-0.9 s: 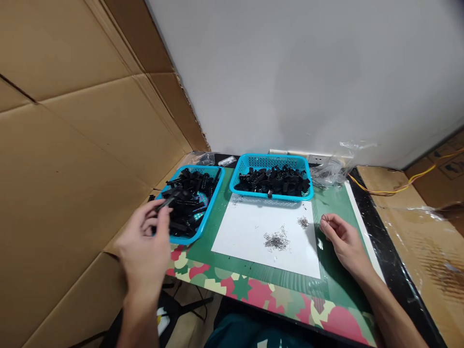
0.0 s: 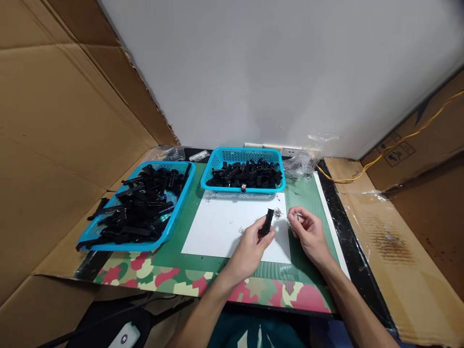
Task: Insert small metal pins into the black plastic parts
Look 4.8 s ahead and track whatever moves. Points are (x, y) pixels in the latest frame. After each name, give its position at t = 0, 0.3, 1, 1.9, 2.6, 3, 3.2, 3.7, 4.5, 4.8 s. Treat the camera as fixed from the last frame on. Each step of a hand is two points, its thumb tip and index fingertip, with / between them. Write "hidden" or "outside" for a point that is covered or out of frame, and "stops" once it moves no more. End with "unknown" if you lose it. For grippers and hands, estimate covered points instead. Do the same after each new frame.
black plastic strap part: (267, 223) (276, 232) (279, 237) stops
thin metal rod tool: (297, 216) (295, 223) (290, 231) (290, 231) (300, 218) (296, 218) stops
left hand: (279, 230)/(280, 224) (278, 241)/(282, 228) (284, 248)/(282, 236) (285, 250)/(282, 234) (284, 250)/(283, 235) (285, 251)/(283, 235) (284, 251)/(283, 235) (284, 248)/(283, 235) stops
right hand: (289, 214)/(288, 219) (291, 219)/(291, 225) (288, 230)/(286, 230) (287, 232)/(286, 233) (293, 219)/(291, 218) (285, 219)/(288, 224) (285, 220)/(287, 224) (285, 221)/(286, 226) stops

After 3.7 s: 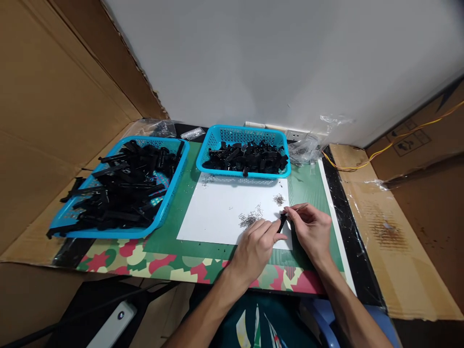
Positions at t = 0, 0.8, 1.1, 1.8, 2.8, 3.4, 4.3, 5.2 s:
black plastic strap part: (281, 222) (282, 223) (282, 224) (241, 209) (236, 207) (245, 208) (256, 216) (260, 222)
thin metal rod tool: (297, 209) (298, 207) (296, 206) (272, 201) (264, 204) (267, 221) (275, 248) (279, 260)
left hand: (285, 236)/(284, 222) (285, 235)/(286, 224) (284, 233)/(284, 225) (247, 226)/(253, 217) (242, 219)/(251, 218) (256, 224)/(259, 221) (258, 232)/(249, 208) (261, 242)/(258, 211)
right hand: (288, 208)/(288, 213) (288, 208)/(285, 212) (288, 208)/(284, 213) (273, 204)/(267, 203) (262, 205)/(259, 208) (262, 221)/(264, 225) (270, 232)/(262, 236) (267, 240)/(261, 244)

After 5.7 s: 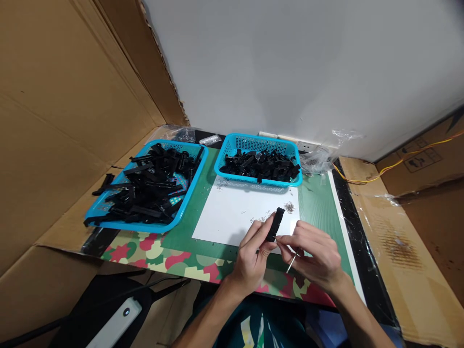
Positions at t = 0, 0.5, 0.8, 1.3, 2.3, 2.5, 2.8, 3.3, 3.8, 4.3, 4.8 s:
black plastic strap part: (276, 224) (276, 225) (275, 225) (275, 224) (281, 230) (287, 238) (298, 234) (295, 232) (291, 235) (290, 234) (285, 202)
thin metal rod tool: (291, 262) (290, 263) (290, 264) (287, 264) (291, 256) (297, 259) (307, 253) (304, 235) (302, 220) (301, 224) (303, 201)
left hand: (274, 245)/(273, 214) (272, 245)/(272, 214) (272, 245)/(272, 214) (266, 241)/(270, 214) (268, 237)/(282, 220) (277, 240)/(288, 222) (294, 243)/(293, 234) (289, 238)/(293, 233) (287, 238)/(291, 237) (287, 238)/(290, 239) (278, 210)/(279, 202)
right hand: (282, 242)/(277, 247) (282, 242)/(277, 248) (282, 243)/(278, 248) (282, 242)/(276, 246) (283, 240)/(275, 238) (293, 241)/(282, 240) (306, 238)/(295, 238) (303, 225)/(296, 223) (294, 225)/(292, 230) (295, 228)/(291, 233) (301, 202)/(297, 205)

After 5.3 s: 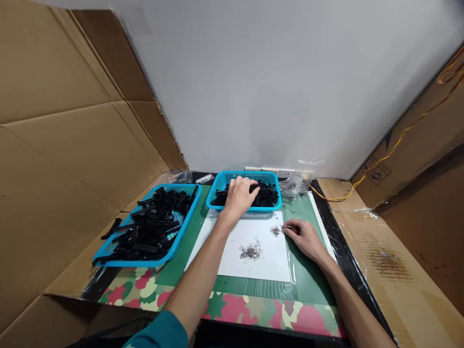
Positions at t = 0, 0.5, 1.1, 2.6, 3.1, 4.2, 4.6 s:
black plastic strap part: hidden hidden hidden (232, 248) (250, 244) (267, 255) (279, 249)
thin metal rod tool: (287, 227) (286, 230) (284, 228) (272, 244) (276, 244) (295, 268) (298, 250)
left hand: (257, 186)/(258, 186) (160, 216)/(163, 217) (167, 228)/(166, 224) (232, 237)/(237, 231) (261, 250)/(266, 258) (274, 262)/(274, 246) (276, 264)/(284, 272)
right hand: (284, 227)/(283, 231) (283, 231)/(284, 236) (283, 228)/(285, 234) (270, 245)/(270, 249) (270, 245)/(271, 251) (288, 259)/(285, 262) (291, 247)/(293, 255)

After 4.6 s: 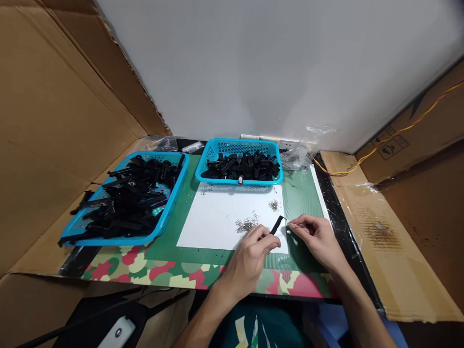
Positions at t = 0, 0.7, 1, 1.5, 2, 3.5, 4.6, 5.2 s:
black plastic strap part: (276, 226) (276, 236) (276, 238) (276, 239) (276, 239) (275, 238) (252, 214) (235, 210)
thin metal rod tool: (296, 226) (291, 228) (287, 227) (287, 230) (292, 216) (299, 211) (281, 218) (265, 211)
left hand: (274, 241)/(280, 248) (275, 245)/(277, 243) (276, 248)/(278, 247) (276, 248)/(277, 246) (276, 248)/(278, 245) (274, 246)/(279, 241) (255, 230)/(263, 226) (239, 225)/(246, 222)
right hand: (289, 224)/(289, 230) (284, 230)/(287, 238) (284, 231)/(288, 238) (286, 232)/(285, 240) (289, 218)/(283, 220) (292, 212)/(288, 214) (273, 217)/(273, 220) (263, 212)/(260, 214)

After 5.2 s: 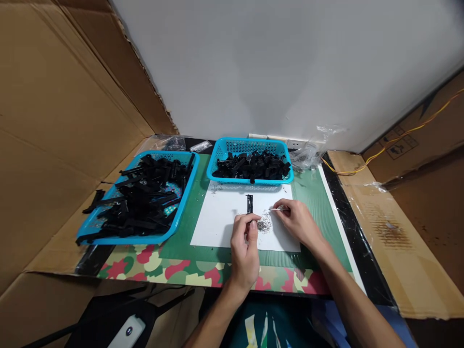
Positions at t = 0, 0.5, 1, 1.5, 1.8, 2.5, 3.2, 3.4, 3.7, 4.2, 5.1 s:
black plastic strap part: (249, 207) (247, 207) (255, 209) (264, 213) (258, 212) (264, 218) (273, 235) (278, 237) (281, 230) (296, 227) (290, 225)
thin metal rod tool: (276, 209) (263, 208) (274, 217) (276, 222) (277, 226) (284, 251) (299, 266) (302, 267) (294, 248) (303, 237) hidden
left hand: (254, 222)/(260, 219) (252, 222)/(259, 220) (260, 226)/(265, 223) (263, 226)/(266, 232) (262, 224)/(262, 231) (265, 235)/(262, 211) (276, 251)/(271, 226) (278, 251)/(277, 235) (275, 240)/(282, 230) (287, 234)/(290, 226) (284, 231)/(286, 228)
right hand: (275, 209)/(272, 212) (264, 209)/(263, 213) (267, 216)/(269, 216) (266, 227)/(266, 226) (267, 226)/(263, 228) (275, 236)/(269, 240) (276, 257)/(276, 263) (280, 256)/(278, 265) (287, 245)/(280, 242) (303, 231)/(292, 234) (297, 215)/(290, 218)

